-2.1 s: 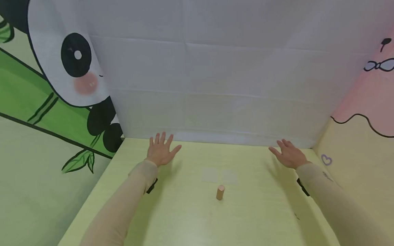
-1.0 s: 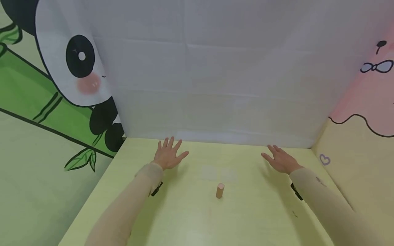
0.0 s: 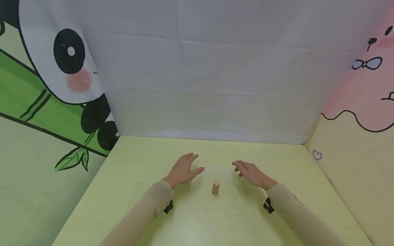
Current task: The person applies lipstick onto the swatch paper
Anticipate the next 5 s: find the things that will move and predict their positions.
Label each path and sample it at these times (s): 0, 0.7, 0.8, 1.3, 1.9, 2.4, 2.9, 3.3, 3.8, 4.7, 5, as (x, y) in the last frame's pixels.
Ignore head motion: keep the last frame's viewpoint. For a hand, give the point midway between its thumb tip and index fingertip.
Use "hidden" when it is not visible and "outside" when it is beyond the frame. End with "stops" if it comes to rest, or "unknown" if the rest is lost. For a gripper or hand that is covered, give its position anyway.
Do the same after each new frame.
rose-gold lipstick tube: (215, 191) (215, 191) (215, 191) (215, 190) (217, 189) (220, 187) (222, 189) (221, 190) (223, 189) (227, 186) (227, 186)
rose-gold lipstick cap: (216, 186) (216, 186) (216, 186) (216, 184) (216, 183) (214, 183) (214, 184) (213, 184) (211, 183) (208, 183) (206, 182)
left hand: (195, 161) (206, 172) (209, 174) (212, 182) (213, 187) (211, 185) (210, 186) (210, 186) (208, 183) (206, 183) (204, 185)
right hand: (228, 163) (215, 185) (213, 186) (209, 190) (208, 191) (209, 189) (210, 190) (211, 190) (217, 193) (221, 189) (221, 189)

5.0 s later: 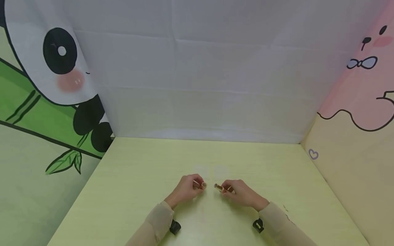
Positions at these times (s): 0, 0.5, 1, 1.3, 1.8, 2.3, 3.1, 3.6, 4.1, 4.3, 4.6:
rose-gold lipstick tube: (223, 189) (220, 190) (220, 190) (220, 189) (218, 186) (211, 195) (209, 199) (211, 194) stops
left hand: (199, 187) (196, 192) (196, 192) (198, 188) (202, 184) (202, 192) (200, 196) (204, 191) stops
right hand: (216, 191) (213, 192) (212, 191) (213, 190) (211, 189) (204, 197) (203, 199) (205, 195) stops

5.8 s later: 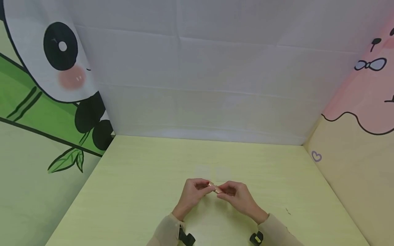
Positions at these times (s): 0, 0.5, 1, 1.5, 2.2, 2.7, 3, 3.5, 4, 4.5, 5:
rose-gold lipstick tube: (216, 189) (216, 189) (217, 189) (217, 191) (220, 185) (222, 181) (226, 179) (232, 175) (236, 174) stops
left hand: (208, 186) (209, 186) (210, 186) (210, 187) (212, 183) (212, 180) (206, 174) (210, 171) (211, 172) stops
right hand: (212, 192) (213, 191) (212, 190) (213, 191) (215, 185) (218, 180) (222, 178) (227, 175) (230, 172) stops

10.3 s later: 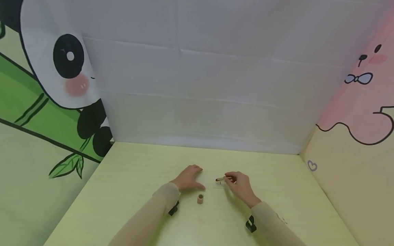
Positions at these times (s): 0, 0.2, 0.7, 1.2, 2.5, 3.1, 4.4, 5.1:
rose-gold lipstick tube: (225, 178) (222, 179) (218, 177) (216, 177) (212, 176) (212, 174) (210, 178) (211, 177)
right hand: (219, 176) (217, 176) (212, 175) (210, 174) (205, 173) (205, 172) (203, 177) (204, 175)

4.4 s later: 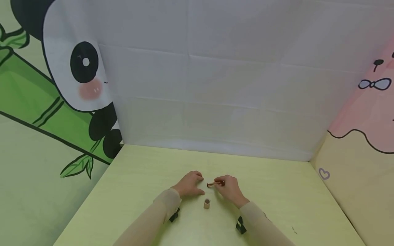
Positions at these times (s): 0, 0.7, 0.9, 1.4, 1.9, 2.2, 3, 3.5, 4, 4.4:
left hand: (199, 185) (199, 185) (199, 185) (199, 185) (199, 184) (199, 183) (201, 180) (204, 180) (209, 178) (211, 179)
right hand: (209, 181) (210, 180) (211, 179) (212, 179) (213, 179) stops

